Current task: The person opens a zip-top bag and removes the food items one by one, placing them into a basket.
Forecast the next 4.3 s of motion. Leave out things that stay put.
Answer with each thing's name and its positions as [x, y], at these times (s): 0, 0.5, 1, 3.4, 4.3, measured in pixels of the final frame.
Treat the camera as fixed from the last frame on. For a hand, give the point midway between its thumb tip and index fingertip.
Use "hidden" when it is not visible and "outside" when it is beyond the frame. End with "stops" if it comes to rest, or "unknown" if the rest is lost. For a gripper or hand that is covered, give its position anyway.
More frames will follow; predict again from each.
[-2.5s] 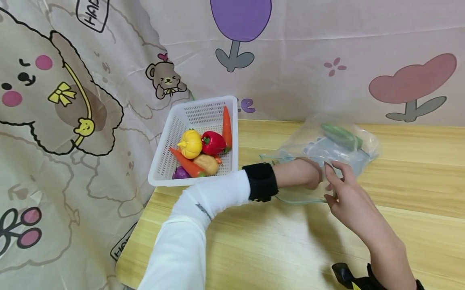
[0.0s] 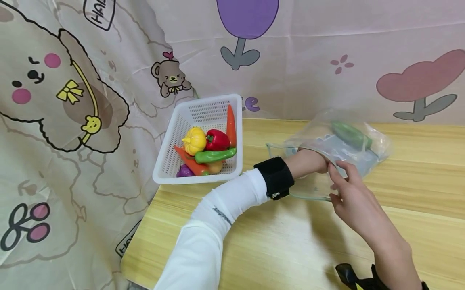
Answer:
green chili pepper: [352, 135] [352, 135] [352, 135] [333, 181] hidden
right hand: [338, 181] [330, 182] [320, 184] [346, 178] unknown

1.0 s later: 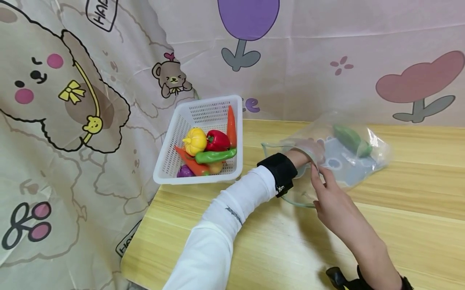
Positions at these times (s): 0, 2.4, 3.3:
green chili pepper: [352, 140] [333, 181] hidden
left hand: [329, 152] [334, 189] unknown
right hand: [320, 185] [345, 179] unknown

